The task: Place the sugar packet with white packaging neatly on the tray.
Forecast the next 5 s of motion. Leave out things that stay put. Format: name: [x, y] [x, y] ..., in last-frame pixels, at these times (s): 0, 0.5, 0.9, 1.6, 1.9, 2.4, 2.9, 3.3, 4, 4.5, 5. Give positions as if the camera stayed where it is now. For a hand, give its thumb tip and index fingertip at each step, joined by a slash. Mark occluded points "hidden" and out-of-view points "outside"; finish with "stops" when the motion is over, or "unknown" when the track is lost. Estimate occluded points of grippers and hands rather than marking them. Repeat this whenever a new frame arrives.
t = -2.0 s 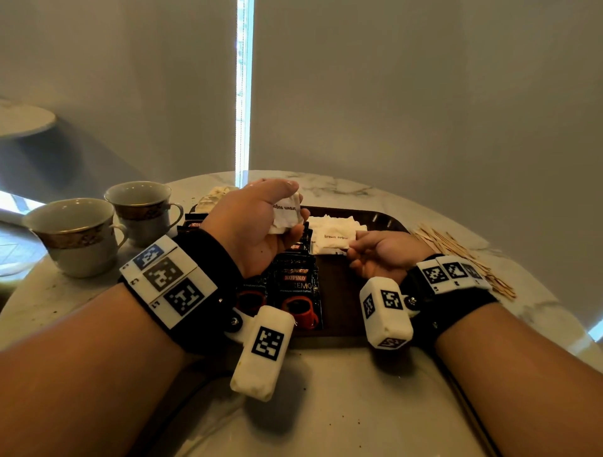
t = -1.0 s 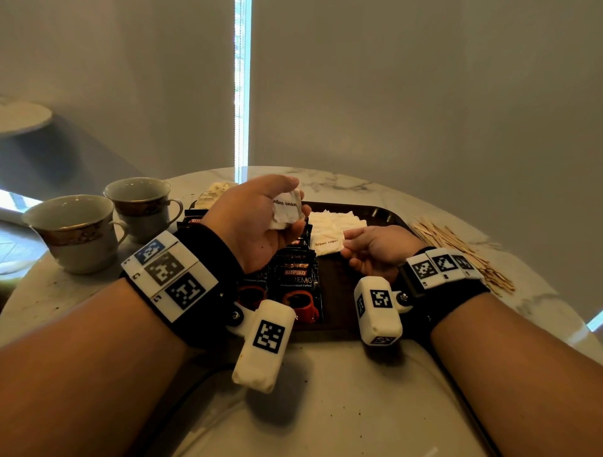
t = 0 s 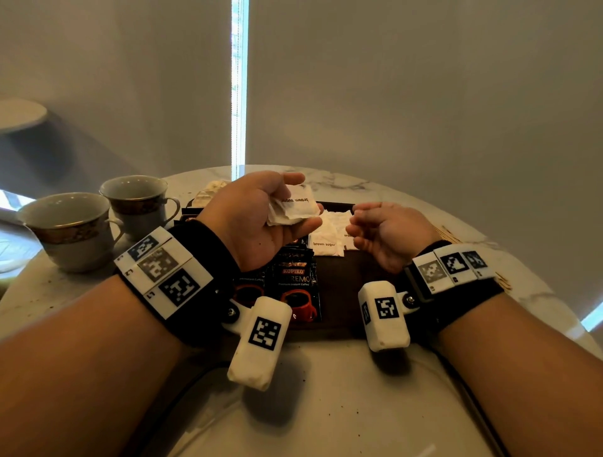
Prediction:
bunch of white sugar packets: [288, 209] [285, 216] [287, 216] [292, 224] [289, 215] [285, 210] [284, 211] [285, 211] [285, 211] [285, 211] [294, 213]
white sugar packet: [299, 201] [322, 186] [333, 183] [347, 204] [334, 186] [385, 198] [365, 239] [362, 242] [363, 244] [358, 250] [358, 250]
left hand: [290, 200]/[309, 182] [305, 193]/[307, 176] [302, 195]/[307, 180] [325, 192]/[319, 195] [307, 183]/[304, 183] [301, 180]/[302, 181] [302, 180]/[303, 183] [301, 180]/[303, 183] [301, 184]/[304, 185] [291, 194]/[305, 184] [297, 205]/[314, 183]
right hand: [358, 214]/[351, 209] [326, 199]/[324, 198] [339, 191]/[338, 193] [333, 189]/[325, 186] [337, 194]/[327, 191] [387, 208]/[382, 207] [378, 240]/[372, 241] [374, 243]/[366, 240] [373, 244]/[367, 240] [374, 238]/[369, 244] [381, 211]/[377, 222]

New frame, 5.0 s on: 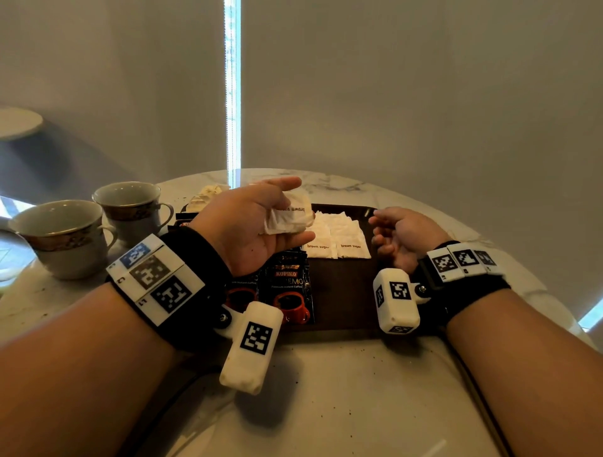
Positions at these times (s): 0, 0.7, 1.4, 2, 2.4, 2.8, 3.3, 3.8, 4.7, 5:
bunch of white sugar packets: [285, 216] [282, 221] [284, 224] [279, 225] [277, 216] [274, 210] [275, 211] [276, 213] [284, 216] [289, 223]
white sugar packet: [296, 206] [318, 191] [318, 202] [310, 203] [325, 195] [327, 240] [321, 248] [321, 250] [321, 256] [321, 256]
left hand: [289, 208]/[305, 186] [299, 187]/[304, 189] [305, 200]/[301, 193] [299, 187]/[298, 189] [292, 181]/[293, 183] [285, 180]/[288, 185] [288, 181]/[291, 185] [289, 182]/[293, 186] [278, 209]/[302, 193] [299, 210]/[307, 193]
right hand: [374, 212]/[370, 223] [329, 200]/[318, 197] [327, 194]/[318, 189] [326, 200]/[326, 196] [340, 196]/[343, 193] [342, 240]/[338, 238] [339, 249]/[331, 240] [339, 251]/[331, 242] [343, 235]/[338, 232] [343, 196]/[334, 209]

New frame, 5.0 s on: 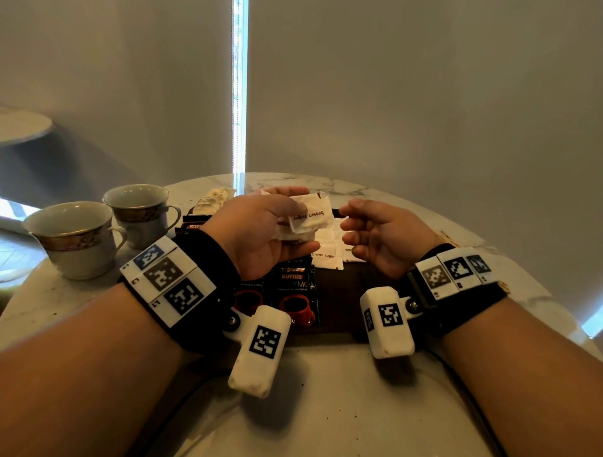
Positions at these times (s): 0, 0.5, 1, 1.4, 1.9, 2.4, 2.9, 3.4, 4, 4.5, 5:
bunch of white sugar packets: [295, 226] [290, 225] [289, 230] [288, 225] [286, 222] [280, 213] [280, 211] [280, 213] [280, 214] stops
white sugar packet: [312, 211] [322, 203] [329, 220] [320, 204] [317, 204] [376, 200] [365, 247] [362, 254] [361, 255] [361, 256] [357, 261]
left hand: [305, 214]/[314, 197] [307, 201]/[309, 196] [320, 202]/[317, 205] [306, 203]/[304, 197] [301, 187]/[296, 190] [294, 183]/[295, 185] [293, 185]/[296, 187] [293, 187]/[299, 187] [294, 188]/[300, 190] [292, 191]/[301, 190] [283, 204]/[304, 192]
right hand: [349, 200]/[340, 213] [335, 210]/[332, 208] [332, 202]/[319, 194] [334, 207]/[330, 202] [332, 207]/[335, 203] [390, 206]/[381, 202] [378, 245]/[368, 239] [374, 252]/[360, 250] [375, 254]/[367, 249] [374, 252]/[370, 252] [376, 244]/[372, 250]

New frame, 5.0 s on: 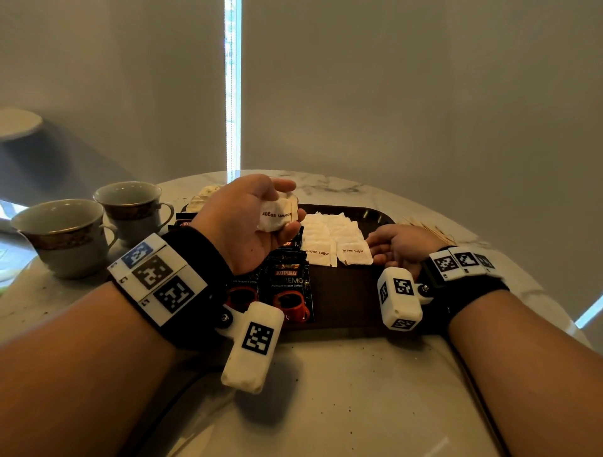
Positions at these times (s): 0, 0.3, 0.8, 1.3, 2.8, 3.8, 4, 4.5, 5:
white sugar packet: hidden [294, 211] [311, 202] [309, 197] [306, 206] [329, 231] [324, 246] [320, 254] [322, 257]
left hand: [276, 200]/[297, 188] [285, 211]/[305, 188] [303, 198]/[300, 187] [301, 193]/[297, 188] [297, 179]/[293, 186] [290, 177]/[293, 184] [288, 178]/[293, 184] [290, 176]/[294, 184] [289, 182]/[296, 187]
right hand: [370, 240]/[367, 246] [374, 227]/[372, 234] [318, 209]/[320, 215] [323, 207]/[322, 203] [327, 194]/[321, 196] [346, 229]/[335, 228] [343, 246]/[338, 237] [337, 244]/[327, 247] [336, 232]/[334, 244]

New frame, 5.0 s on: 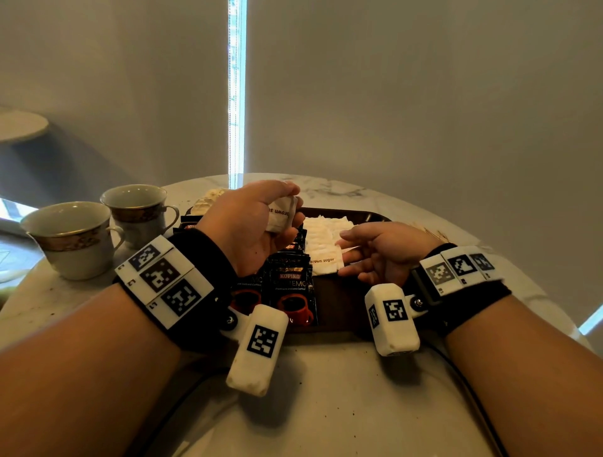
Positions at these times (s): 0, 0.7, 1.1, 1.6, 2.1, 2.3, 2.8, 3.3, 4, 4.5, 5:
bunch of white sugar packets: [281, 214] [281, 213] [288, 217] [290, 225] [283, 225] [286, 225] [292, 225] [290, 226] [285, 227] [288, 223] [281, 219]
white sugar packet: hidden hidden [294, 215] [313, 204] [316, 207] [317, 209] [360, 204] [324, 198] [320, 207] [325, 207] [369, 242]
left hand: [294, 187]/[300, 191] [290, 192]/[305, 191] [290, 210]/[310, 191] [310, 201]/[309, 195] [304, 190]/[309, 192] [307, 197]/[308, 193] [313, 198]/[311, 205] [308, 204]/[306, 196] [308, 193]/[309, 196] [308, 189]/[310, 196] [299, 188]/[307, 194]
right hand: [340, 236]/[338, 248] [333, 229]/[330, 248] [336, 221]/[330, 239] [322, 219]/[319, 220] [327, 211]/[322, 209] [326, 213]/[321, 212] [353, 190]/[349, 187] [333, 194]/[328, 192] [334, 197]/[330, 195] [337, 199]/[339, 197] [377, 238]/[367, 239]

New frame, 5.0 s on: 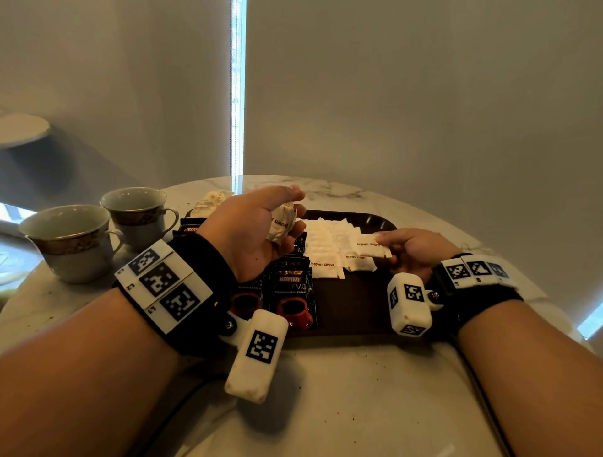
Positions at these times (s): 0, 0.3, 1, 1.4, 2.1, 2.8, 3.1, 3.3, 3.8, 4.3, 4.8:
white sugar packet: [369, 245] [364, 254] [360, 262] [359, 264] stops
white sugar packet: hidden hidden hidden hidden hidden hidden [301, 217] [312, 210] [325, 207] [337, 213] [325, 207]
left hand: [299, 191]/[307, 196] [301, 192]/[308, 197] [301, 193]/[306, 198] [302, 194]/[308, 198] [300, 196]/[306, 200] [283, 211]/[310, 201] [297, 212]/[310, 195] [307, 204]/[308, 196] [308, 197]/[308, 201] [315, 200]/[316, 204] [308, 196]/[310, 200]
right hand: [377, 240]/[368, 241] [373, 246]/[365, 249] [368, 255]/[359, 254] [372, 258]/[364, 254] [375, 256]/[366, 252] [377, 241]/[374, 246] [363, 203]/[364, 208] [327, 207]/[320, 212] [331, 208]/[326, 202] [333, 207]/[330, 186] [333, 205]/[336, 199]

